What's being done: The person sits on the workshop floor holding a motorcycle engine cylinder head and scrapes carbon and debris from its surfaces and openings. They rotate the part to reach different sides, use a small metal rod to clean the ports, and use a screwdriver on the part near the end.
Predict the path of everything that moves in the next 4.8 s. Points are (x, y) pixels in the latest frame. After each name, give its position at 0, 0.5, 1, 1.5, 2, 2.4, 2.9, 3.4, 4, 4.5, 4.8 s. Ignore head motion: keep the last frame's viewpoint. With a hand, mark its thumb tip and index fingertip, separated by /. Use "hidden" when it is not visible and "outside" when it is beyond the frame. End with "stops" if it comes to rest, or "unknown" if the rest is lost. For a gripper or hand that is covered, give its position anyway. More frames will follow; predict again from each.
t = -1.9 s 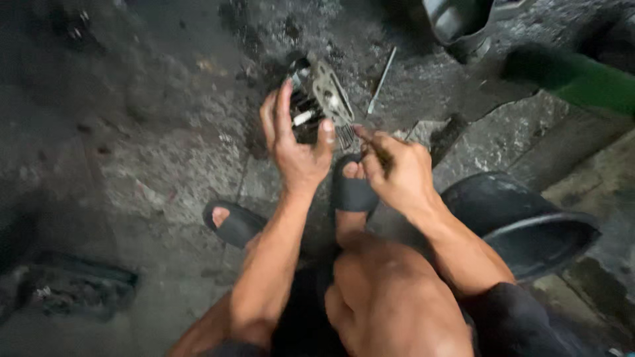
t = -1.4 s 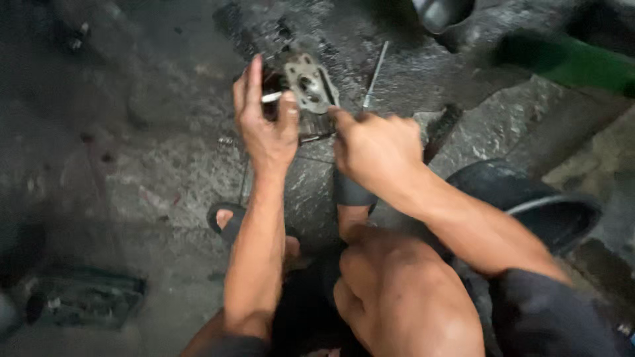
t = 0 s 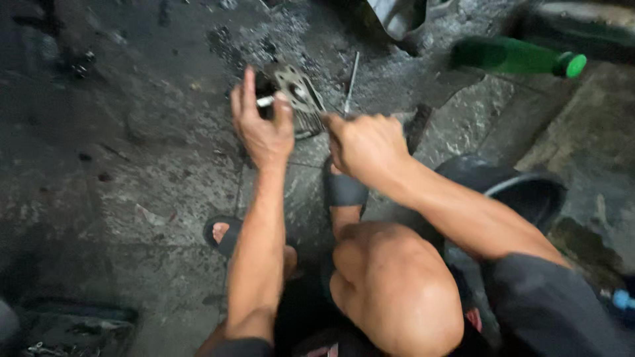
finned metal cylinder head: (293, 101) (299, 101) (290, 98) (267, 107) (278, 112) (281, 108) (268, 100) (257, 96) (260, 97) (262, 97) (255, 97)
yellow-handled screwdriver: (326, 119) (335, 122) (325, 113) (318, 119) (320, 114) (316, 100) (316, 80) (308, 83) (310, 99) (313, 90) (327, 99)
left hand: (289, 97)/(254, 69) (302, 100)/(262, 74) (273, 90)/(244, 68) (234, 106)/(221, 79) (251, 116)/(234, 83) (258, 95)/(247, 69) (237, 76)/(239, 57) (217, 72)/(223, 55) (223, 73)/(228, 56) (223, 73)/(228, 56) (221, 73)/(221, 57)
right hand: (335, 135)/(329, 116) (337, 144)/(337, 121) (337, 133)/(326, 114) (339, 141)/(322, 119) (340, 131)/(325, 116) (344, 113)/(346, 104) (337, 81)/(322, 76) (325, 86)/(311, 81) (329, 104)/(311, 96) (329, 96)/(311, 91) (310, 114)/(299, 103)

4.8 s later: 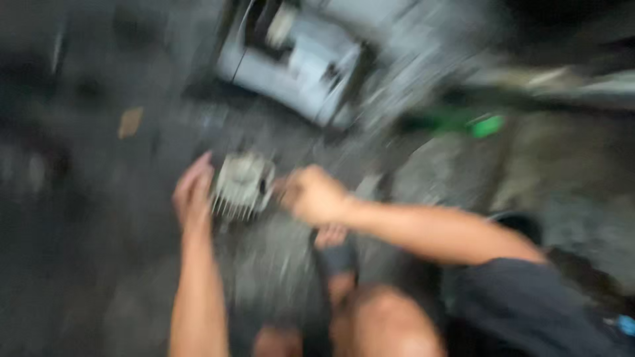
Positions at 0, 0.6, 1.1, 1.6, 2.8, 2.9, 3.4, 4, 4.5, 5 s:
finned metal cylinder head: (241, 186) (273, 183) (288, 199) (294, 191) (235, 212) (235, 211) (226, 212) stops
yellow-handled screwdriver: (300, 181) (325, 189) (343, 195) (361, 176) (323, 177) (327, 177) (307, 176) (282, 203) (268, 201) (300, 206)
left hand: (208, 174)/(208, 160) (268, 177)/(241, 166) (294, 186)/(256, 168) (302, 209)/(268, 163) (260, 217)/(206, 216) (244, 219)/(206, 213) (212, 215)/(197, 216) (206, 219)/(201, 213) stops
right hand: (288, 196)/(277, 188) (307, 184)/(302, 186) (357, 203)/(347, 194) (372, 184)/(366, 178) (332, 189)/(329, 175) (337, 190)/(334, 172) (300, 178)/(304, 170) (344, 176)/(321, 211) (321, 192)/(303, 216) (332, 195)/(311, 221)

